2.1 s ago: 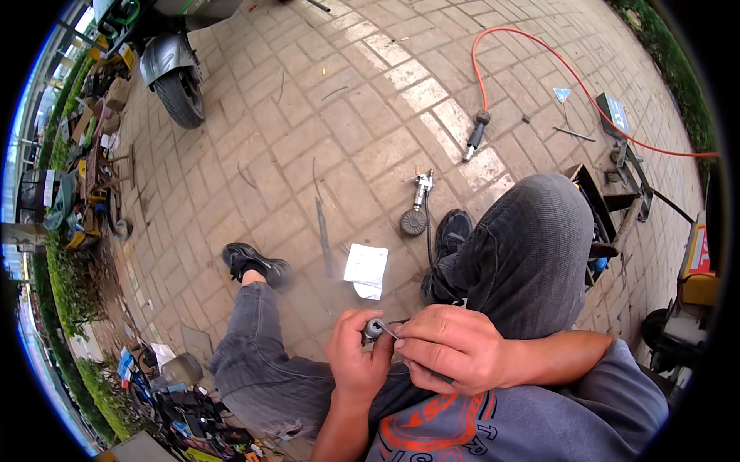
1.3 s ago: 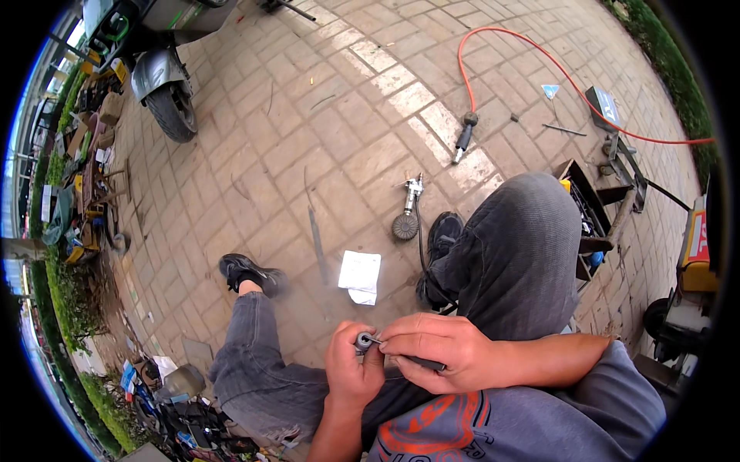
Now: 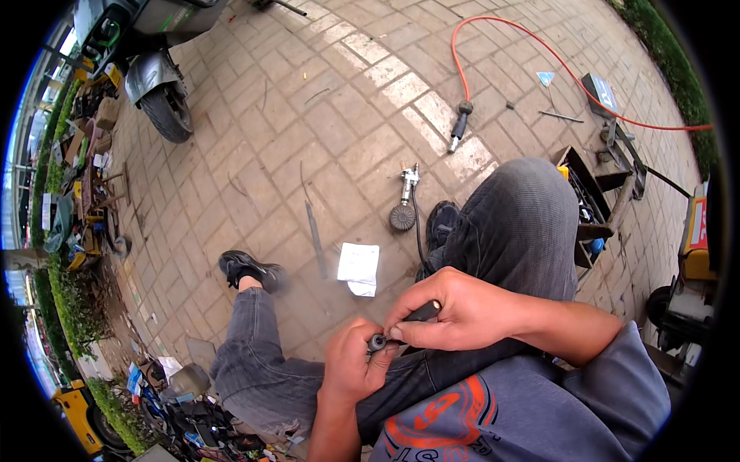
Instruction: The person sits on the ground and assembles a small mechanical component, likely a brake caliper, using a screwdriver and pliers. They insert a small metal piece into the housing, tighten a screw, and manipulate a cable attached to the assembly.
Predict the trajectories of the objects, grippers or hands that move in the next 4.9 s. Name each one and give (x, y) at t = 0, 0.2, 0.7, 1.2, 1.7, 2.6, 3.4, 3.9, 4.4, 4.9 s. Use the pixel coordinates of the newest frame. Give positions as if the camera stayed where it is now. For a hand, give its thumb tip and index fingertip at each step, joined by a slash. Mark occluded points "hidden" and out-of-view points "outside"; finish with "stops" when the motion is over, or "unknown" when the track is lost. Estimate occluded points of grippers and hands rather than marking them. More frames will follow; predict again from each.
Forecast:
metal air chuck on black hose: (376, 343) (375, 341) (375, 351) (370, 356) (365, 356) (359, 341) (371, 350) (382, 344) (374, 335) (347, 347)
small black-handled screwdriver: (416, 318) (413, 306) (411, 304) (404, 310) (405, 321) (399, 310) hidden hidden (387, 328) (371, 334)
left hand: (396, 342)/(377, 333) (395, 342)/(378, 335) (399, 351)/(381, 344) (397, 354)/(379, 346) (390, 347)/(378, 346) (386, 330)/(368, 321) (392, 342)/(377, 325) (390, 338)/(383, 325) (352, 331)/(353, 320) (315, 345)/(329, 338)
right hand: (404, 334)/(397, 333) (398, 326)/(391, 328) (396, 318)/(390, 328) (396, 312)/(386, 325) (401, 311)/(390, 324) (405, 288)/(389, 309) (397, 339)/(389, 340) (397, 330)/(396, 343) (389, 332)/(399, 328) (365, 377)/(369, 351)

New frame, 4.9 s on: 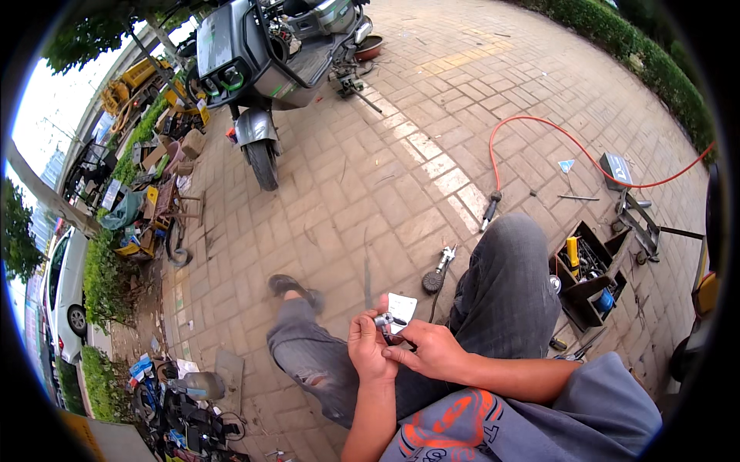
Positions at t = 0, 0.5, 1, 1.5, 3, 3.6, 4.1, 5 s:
metal air chuck on black hose: (384, 322) (398, 323) (388, 320) (406, 308) (403, 315) (363, 303) stops
small black-handled screwdriver: (401, 322) hidden hidden hidden hidden hidden (372, 182) (379, 217)
left hand: (361, 318)/(372, 316) (354, 319)/(367, 319) (397, 332)/(375, 336) (397, 316)/(392, 321) (354, 309)/(360, 308) (351, 303)/(356, 303) (225, 279)/(228, 287) (307, 323)/(300, 314)
right hand: (390, 355)/(397, 337) (400, 347)/(408, 352) (399, 340)/(410, 338) (405, 308)/(400, 298) (401, 319)/(406, 314) (384, 317)/(390, 316) (378, 187)/(380, 186) (355, 177)/(358, 176)

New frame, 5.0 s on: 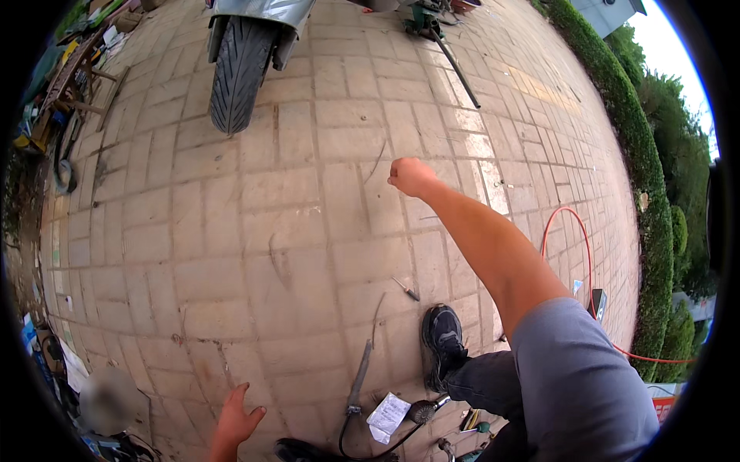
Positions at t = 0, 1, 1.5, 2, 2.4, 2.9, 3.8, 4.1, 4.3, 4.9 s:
white printed paper slip: (387, 417) (387, 417) (387, 417) (419, 419) (432, 408) (390, 384) (340, 419) (341, 425) (336, 424) (329, 416)
left hand: (262, 410)/(244, 386) (337, 447)/(330, 441) (313, 433)/(307, 425) (307, 448)/(301, 439) (321, 439)/(317, 433) (340, 420)/(337, 414) (342, 430)/(343, 432) (342, 439)/(347, 438) (340, 441)/(342, 437) (342, 438)/(334, 432)
right hand: (393, 182)/(395, 179) (328, 176)/(323, 172) (385, 428)/(381, 419) (427, 414)/(430, 403) (443, 398)/(447, 394) (433, 387)/(429, 385) (362, 418)/(363, 415) (364, 416)/(369, 424) (355, 420)/(365, 426) (345, 421)/(342, 416)

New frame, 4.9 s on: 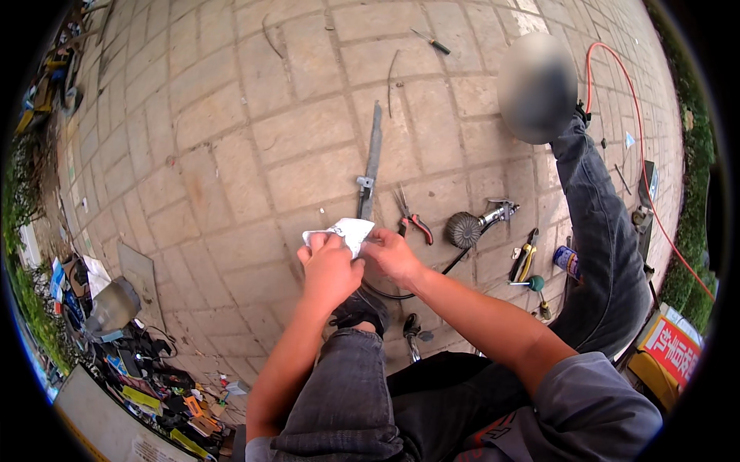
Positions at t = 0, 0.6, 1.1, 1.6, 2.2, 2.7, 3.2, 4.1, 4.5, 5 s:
metal air chuck on black hose: (365, 184) (365, 184) (365, 184) (365, 184) (365, 184) (365, 184) (365, 184) (367, 183) (361, 217) (354, 248)
white printed paper slip: (342, 233) (339, 257) (337, 256) (346, 250) (309, 244) (295, 230) (287, 222) (269, 217) stops
small white plug insert: hidden hidden hidden hidden hidden hidden hidden hidden (327, 247) (339, 255)
left hand: (358, 265)/(348, 258) (350, 290)/(338, 280) (346, 283)/(340, 277) (346, 281)/(340, 276) (311, 272)/(310, 263) (292, 250)/(294, 244) (289, 249)/(288, 243) (295, 248)/(292, 243) (327, 253)/(324, 240) (336, 264)/(329, 251)
right hand: (363, 241)/(362, 237) (361, 241)/(358, 248) (345, 243)/(340, 252) (356, 237)/(350, 247) (320, 239)/(321, 248) (313, 233)/(320, 225) (299, 237)/(301, 223) (366, 194)/(378, 181) (364, 226)/(367, 204) (358, 260)/(357, 234)

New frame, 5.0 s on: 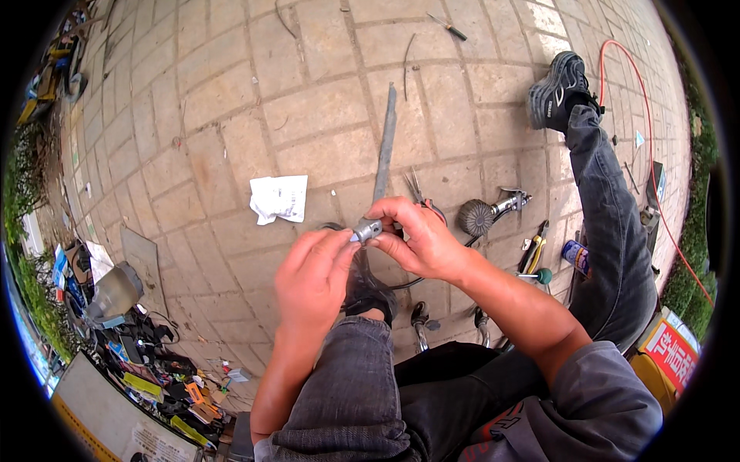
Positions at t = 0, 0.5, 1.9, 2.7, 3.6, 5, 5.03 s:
metal air chuck on black hose: (369, 230) (360, 250) (466, 418) (535, 432) stops
small white plug insert: (354, 237) hidden (473, 409) (491, 453) (504, 434) hidden hidden
small round metal cap: hidden hidden (537, 427) (533, 440) (514, 435) (507, 426) (505, 425)
left hand: (350, 246)/(343, 233) (341, 265)/(332, 257) (469, 415)/(464, 412) (485, 458)/(499, 445) (497, 433)/(505, 440) (497, 431)/(497, 418) (495, 430)/(496, 418)
right hand: (372, 242)/(373, 216) (372, 260)/(368, 237) (539, 430)/(529, 423) (539, 437)/(535, 436) (517, 434)/(519, 433) (516, 431)/(514, 427) (515, 432)/(513, 427)

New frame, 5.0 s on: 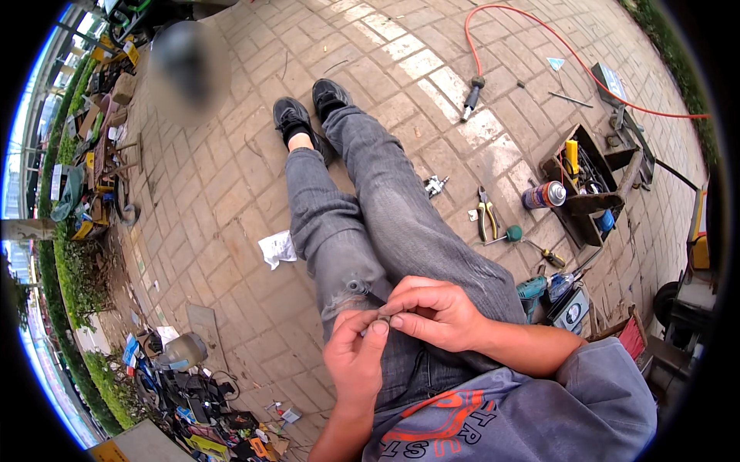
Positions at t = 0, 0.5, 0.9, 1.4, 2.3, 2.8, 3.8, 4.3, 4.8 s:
small round metal cap: (384, 318) (384, 323) (388, 317) (388, 319) (382, 322) (382, 326) (378, 330) (379, 325) (387, 302)
left hand: (379, 325)/(379, 315) (376, 325)/(372, 323) (371, 316)/(383, 314) (371, 335)/(355, 322) (377, 337)/(369, 329) (377, 334)/(370, 321) (377, 340)/(369, 323) (378, 336)/(367, 322) (363, 302)/(334, 279)
right hand: (396, 324)/(385, 314) (394, 325)/(389, 317) (397, 313)/(392, 308) (399, 318)/(388, 310) (393, 327)/(384, 318) (395, 330)/(384, 322) (394, 333)/(388, 319) (389, 329)/(379, 321) (393, 305)/(383, 301)

